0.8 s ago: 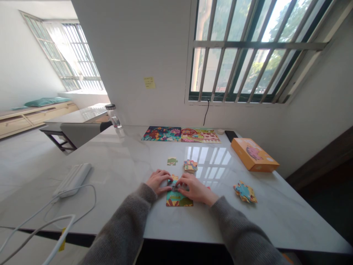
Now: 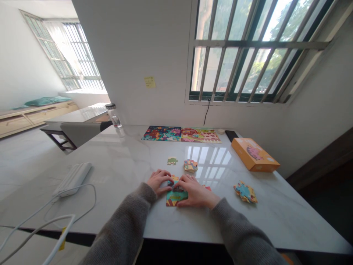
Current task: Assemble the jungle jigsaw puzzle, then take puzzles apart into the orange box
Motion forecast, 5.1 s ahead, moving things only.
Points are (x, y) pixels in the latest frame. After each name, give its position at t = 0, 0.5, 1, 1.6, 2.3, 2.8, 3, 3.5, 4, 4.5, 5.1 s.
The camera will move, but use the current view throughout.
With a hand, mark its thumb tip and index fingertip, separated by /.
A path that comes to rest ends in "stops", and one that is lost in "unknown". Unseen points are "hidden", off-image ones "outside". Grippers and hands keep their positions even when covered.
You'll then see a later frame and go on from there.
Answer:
tree trunk puzzle piece: (191, 164) (191, 164) (191, 164) (197, 166) (179, 176) (179, 177) (179, 177) (175, 171) (174, 174) stops
left hand: (171, 188)/(173, 184) (169, 187)/(172, 185) (171, 189)/(173, 187) (170, 186)/(172, 182) (178, 183)/(179, 172) (174, 176)/(177, 174) (179, 186)/(181, 175) (172, 177)/(173, 172) (170, 178)/(172, 171) (169, 177)/(172, 174) (167, 178)/(171, 176)
right hand: (178, 208)/(174, 189) (177, 207)/(175, 192) (184, 181)/(181, 177) (196, 170)/(194, 165) (182, 182)/(181, 170) (181, 179)/(179, 166) (181, 178)/(179, 168) (188, 176)/(183, 169) (186, 181)/(180, 173) (184, 183)/(178, 179) (177, 199)/(174, 182)

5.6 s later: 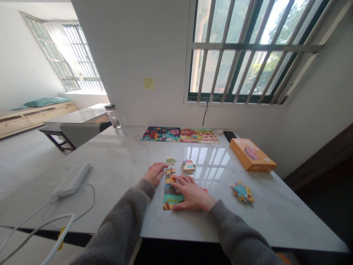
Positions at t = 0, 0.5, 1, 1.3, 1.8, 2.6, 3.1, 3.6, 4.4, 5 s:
yellow and grey puzzle piece: (169, 186) (169, 186) (169, 186) (169, 186) (169, 186) (169, 186) (166, 188) (161, 189) stops
teal and green puzzle section: (174, 202) (174, 202) (174, 202) (174, 202) (174, 202) (174, 202) (169, 205) (163, 206) (167, 205) (167, 205)
tree trunk puzzle piece: (170, 174) (170, 174) (170, 174) (170, 174) (171, 176) (173, 179) (168, 178) (163, 177) stops
green treetop puzzle piece: (171, 161) (172, 161) (172, 164) (172, 165) (173, 164) (173, 164) (170, 166) (165, 166) stops
stack of puzzle pieces: (189, 166) (189, 166) (189, 166) (189, 166) (189, 166) (189, 166) (189, 166) (189, 166) (188, 166) (185, 182)
cream, teal and pink puzzle piece: (189, 164) (189, 164) (189, 164) (189, 164) (189, 164) (189, 164) (189, 164) (189, 164) (189, 164) (186, 179)
left hand: (162, 171)/(168, 168) (169, 164)/(172, 160) (169, 166)/(171, 164) (170, 167)/(173, 166) (172, 176)/(174, 168) (175, 172)/(176, 165) (169, 168)/(172, 166) (161, 165)/(165, 165) (164, 169)/(167, 169) (168, 172)/(172, 172)
right hand: (174, 212)/(169, 184) (173, 212)/(169, 184) (173, 212)/(169, 184) (173, 212)/(169, 184) (173, 213)/(168, 185) (180, 219)/(176, 199) (176, 214)/(172, 203) (171, 215)/(166, 201) (188, 172)/(188, 158) (191, 184)/(189, 169)

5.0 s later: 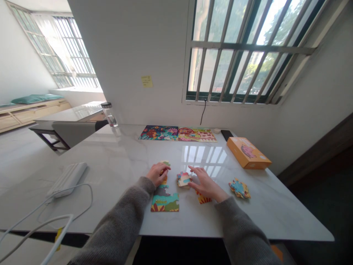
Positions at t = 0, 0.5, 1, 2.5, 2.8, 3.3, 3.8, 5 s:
left hand: (167, 170)/(170, 171) (167, 170)/(170, 171) (171, 173)/(173, 173) (182, 179)/(184, 170) (183, 178)/(184, 172) (179, 173)/(184, 172) (183, 180)/(184, 169) (180, 183)/(181, 175)
right hand: (190, 182)/(187, 168) (202, 204)/(203, 191) (205, 185)/(201, 184) (189, 172)/(187, 164) (188, 173)/(187, 163) (189, 172)/(189, 163) (187, 173)/(187, 165) (196, 170)/(192, 164)

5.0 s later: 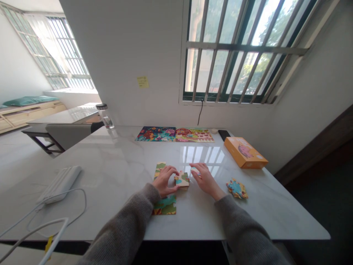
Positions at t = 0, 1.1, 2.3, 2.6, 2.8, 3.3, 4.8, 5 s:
cream and green puzzle piece: (182, 179) (184, 175) (180, 169) (173, 168) (168, 167) (167, 166) (170, 167) (170, 167)
left hand: (178, 185)/(178, 177) (176, 177)/(181, 173) (161, 171)/(165, 166) (160, 172)/(164, 169) (161, 172)/(164, 169) stops
right hand: (193, 171)/(189, 165) (186, 172)/(190, 173) (185, 175)/(183, 168) (178, 170)/(174, 165) (174, 169)/(170, 164) (173, 170)/(170, 167) (184, 188)/(178, 170) (183, 188)/(177, 169)

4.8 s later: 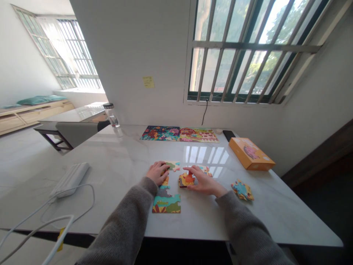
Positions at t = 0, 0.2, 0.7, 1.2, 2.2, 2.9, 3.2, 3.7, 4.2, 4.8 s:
orange lion puzzle piece: (187, 179) (187, 179) (198, 183) (202, 206) (206, 207) stops
yellow and brown patterned puzzle piece: hidden hidden (185, 179) (185, 179) (185, 179) (184, 180) (183, 182) (198, 185) (202, 190) (202, 191)
left hand: (167, 172)/(170, 167) (167, 172)/(169, 168) (168, 172)/(169, 168) (167, 172)/(169, 168) (167, 172)/(169, 168) (180, 188)/(183, 181) (181, 191)/(185, 181) (195, 197)/(195, 187) (196, 202)/(200, 191) (196, 202)/(198, 188)
right hand: (188, 187)/(182, 169) (187, 187)/(182, 168) (198, 189)/(196, 172) (208, 216)/(199, 206) (215, 215)/(201, 201) (212, 203)/(205, 194) (213, 199)/(207, 191) (204, 185)/(201, 176) (206, 187)/(201, 177) (208, 199)/(203, 185)

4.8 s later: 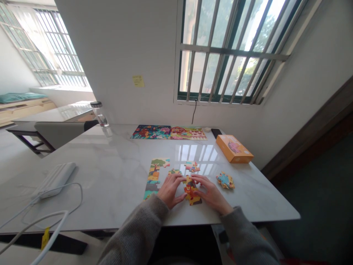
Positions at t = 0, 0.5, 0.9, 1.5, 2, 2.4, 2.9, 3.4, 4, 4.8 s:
cream, teal and pink puzzle piece: (192, 167) (192, 167) (192, 167) (192, 167) (192, 167) (192, 167) (192, 167) (191, 167) (186, 168) (177, 171)
left hand: (185, 193)/(187, 181) (190, 208)/(194, 196) (191, 210)/(193, 202) (190, 205)/(190, 200) (191, 204)/(191, 200) (190, 204)/(190, 197) (189, 199)/(190, 195) (186, 194)/(188, 194) (181, 186)/(185, 180) (173, 176)/(175, 173)
right hand: (195, 190)/(191, 178) (198, 186)/(191, 182) (196, 186)/(190, 183) (197, 186)/(190, 183) (195, 191)/(190, 190) (195, 198)/(190, 195) (196, 182)/(192, 183) (193, 169)/(190, 167) (189, 165)/(188, 162) (180, 174)/(177, 171)

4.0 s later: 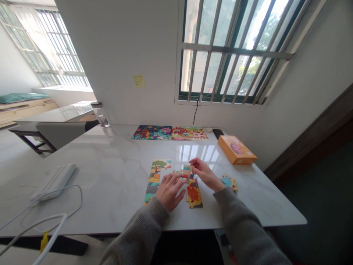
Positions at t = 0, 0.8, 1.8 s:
cream, teal and pink puzzle piece: (187, 171) (178, 173) (175, 163)
left hand: (182, 188)/(186, 182) (174, 178)/(175, 175) (164, 169)/(169, 167)
right hand: (190, 167)/(190, 164) (181, 176)/(178, 173) (177, 165)/(175, 160)

